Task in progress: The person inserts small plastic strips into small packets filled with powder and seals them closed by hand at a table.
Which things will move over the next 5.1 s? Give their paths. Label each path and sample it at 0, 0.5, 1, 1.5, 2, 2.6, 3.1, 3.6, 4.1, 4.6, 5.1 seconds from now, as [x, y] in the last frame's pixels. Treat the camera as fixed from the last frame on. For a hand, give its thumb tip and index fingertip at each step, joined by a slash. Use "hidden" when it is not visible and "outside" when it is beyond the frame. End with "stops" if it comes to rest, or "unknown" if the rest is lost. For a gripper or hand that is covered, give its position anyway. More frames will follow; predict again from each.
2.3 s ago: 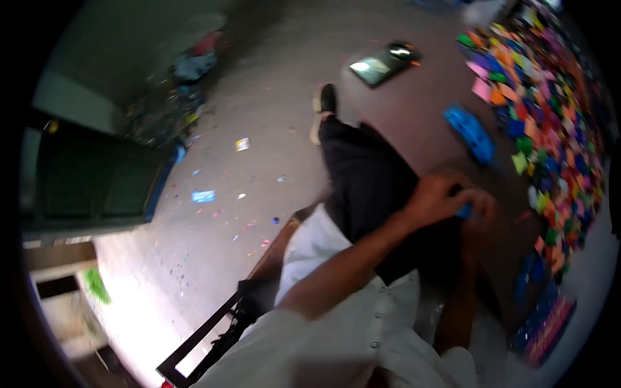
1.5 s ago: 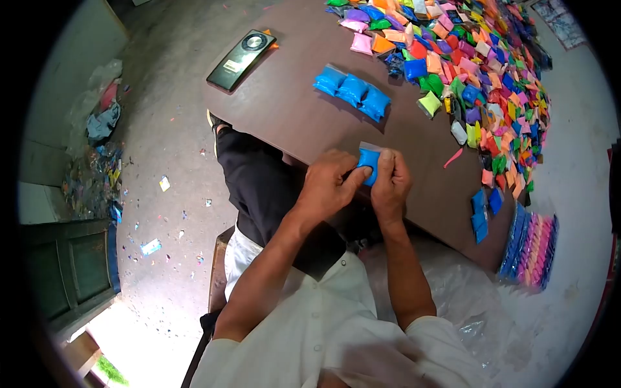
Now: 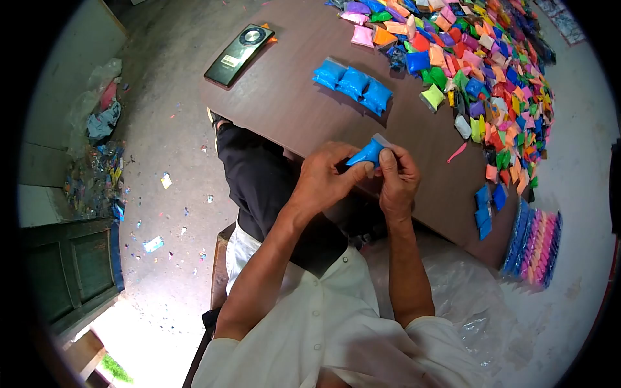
small blue powder packet: [368, 154] [367, 155] [366, 157] [363, 160] [357, 164] [361, 158] [362, 153] [364, 154] [364, 155] stops
left hand: [367, 167]/[363, 160] [366, 163]/[359, 159] [362, 159]/[360, 155] [360, 155]/[358, 154] [356, 151]/[356, 153] [362, 163]/[359, 155] [362, 169]/[360, 159] [361, 164]/[359, 156] [364, 164]/[362, 155] stops
right hand: [386, 152]/[381, 146] [378, 157]/[377, 148] [376, 158]/[375, 148] [372, 158]/[372, 148] [367, 158]/[366, 152] [374, 156]/[371, 148] [375, 155]/[374, 144] [376, 156]/[375, 144] [375, 159]/[374, 149] stops

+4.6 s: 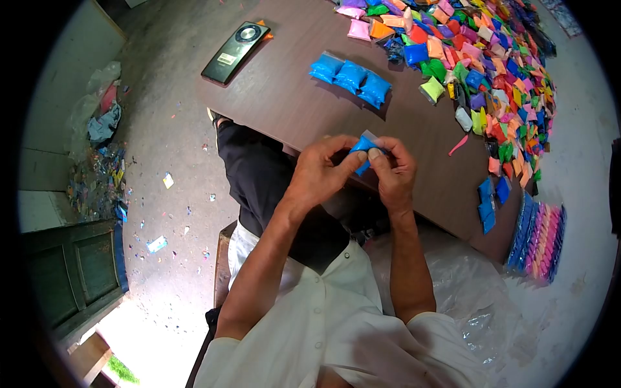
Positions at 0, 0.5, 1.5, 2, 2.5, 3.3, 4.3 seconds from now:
small blue powder packet: [363, 150] [362, 153] [366, 153] [364, 147] [357, 143] [361, 145] [316, 148]
left hand: [362, 155]/[360, 147] [364, 153]/[363, 148] [367, 152]/[366, 146] [366, 152]/[362, 150] [358, 152]/[356, 148] [364, 162]/[361, 148] [320, 159]/[313, 152]
right hand: [373, 153]/[373, 142] [373, 152]/[370, 143] [378, 147]/[374, 143] [374, 147]/[370, 139] [373, 143]/[370, 134] [375, 148]/[371, 134] [334, 147]/[327, 136]

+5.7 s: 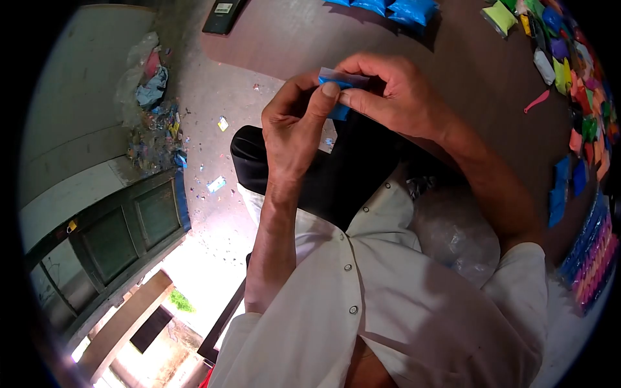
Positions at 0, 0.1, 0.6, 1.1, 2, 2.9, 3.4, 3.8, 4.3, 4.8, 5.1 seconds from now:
small blue powder packet: [339, 93] [339, 95] [339, 96] [339, 94] [335, 87] [326, 88] [339, 81] [334, 85] [337, 92] [340, 103] [338, 105]
left hand: [330, 80]/[330, 80] [332, 84]/[332, 83] [322, 81]/[324, 82] [333, 91]/[334, 92] [335, 94]/[339, 108] [341, 107]/[340, 103] [318, 109]/[316, 91] [335, 93]/[329, 89] [330, 94]/[328, 93] stops
right hand: [346, 96]/[336, 78] [345, 98]/[337, 81] [348, 98]/[347, 89] [349, 89]/[348, 88] [348, 88]/[343, 77] [344, 89]/[338, 71] [355, 80]/[340, 53] [355, 79]/[340, 57] [350, 91]/[340, 79] [346, 90]/[342, 86] [344, 94]/[344, 91]

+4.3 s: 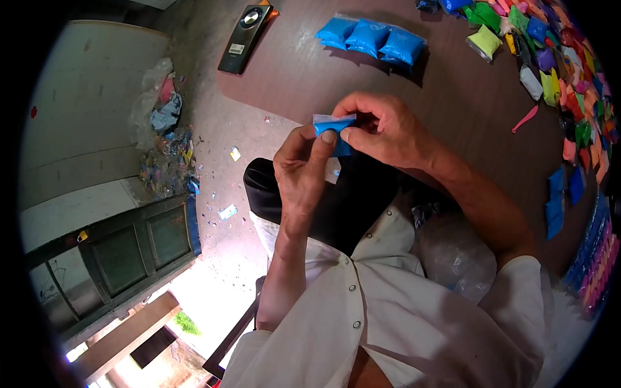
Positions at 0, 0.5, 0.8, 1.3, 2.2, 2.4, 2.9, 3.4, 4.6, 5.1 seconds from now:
small blue powder packet: [336, 133] [337, 141] [335, 142] [331, 133] [320, 74] [320, 68] [326, 65] [325, 68] [319, 69] [319, 69]
small blue powder packet: [556, 181] [556, 181] [556, 181] [556, 181] [556, 181] [556, 181] [556, 181] [556, 181] [368, 153] [361, 164]
left hand: [330, 134]/[329, 132] [326, 133]/[326, 133] [326, 135]/[326, 133] [339, 136]/[334, 136] [315, 70]/[303, 65] [319, 69]/[300, 56] [335, 75]/[330, 60] [337, 75]/[327, 54] [305, 180]/[315, 173] [308, 186]/[310, 173]
right hand: [347, 131]/[339, 121] [343, 130]/[341, 126] [342, 134]/[343, 130] [344, 124]/[344, 120] [355, 116]/[353, 108] [353, 117]/[352, 109] [352, 112]/[351, 106] [375, 129]/[374, 125] [345, 197]/[339, 172] [319, 178]/[317, 169]

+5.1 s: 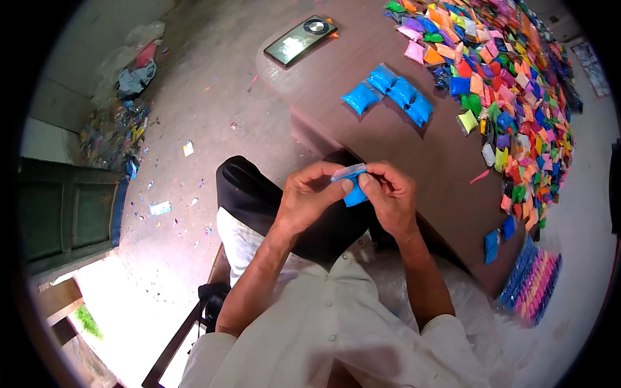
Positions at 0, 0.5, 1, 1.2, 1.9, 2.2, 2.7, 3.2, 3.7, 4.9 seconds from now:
small blue powder packet: [352, 186] [345, 174] [331, 152] [332, 152] [326, 146] [329, 153] [331, 157] [331, 158] [325, 155] [323, 158]
left hand: [348, 183]/[350, 174] [345, 158]/[342, 153] [344, 142]/[344, 143] [351, 142]/[345, 154] [354, 152]/[346, 156] [350, 151]/[347, 151] [348, 149]/[346, 147] [343, 145]/[342, 145] [332, 143]/[331, 141] [341, 149]/[336, 146]
right hand: [364, 179]/[359, 171] [359, 157]/[356, 154] [353, 144]/[345, 142] [358, 142]/[350, 139] [361, 142]/[359, 144] [361, 144]/[357, 147] [361, 145]/[354, 141] [358, 145]/[352, 141] [355, 155]/[352, 150] [351, 163]/[349, 154]

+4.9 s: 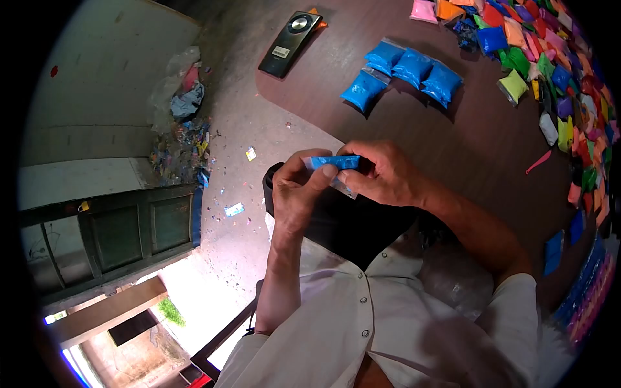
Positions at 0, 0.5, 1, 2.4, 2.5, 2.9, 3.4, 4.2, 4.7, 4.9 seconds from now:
small blue powder packet: [335, 165] [334, 165] [335, 161] [343, 184] [347, 195] [338, 199] [342, 195] [350, 190] [346, 190] [343, 191]
left hand: [329, 163]/[328, 159] [328, 166]/[329, 161] [332, 167]/[333, 165] [326, 181]/[330, 181] [332, 193]/[335, 193] [332, 204]/[337, 200] [332, 197]/[339, 206] [346, 203]/[347, 207] stops
right hand: [343, 177]/[345, 165] [345, 168]/[346, 160] [346, 166]/[346, 156] [353, 181]/[352, 170] [358, 187]/[358, 176] [346, 187]/[348, 185] [348, 184]/[348, 184] [352, 187]/[350, 185] stops

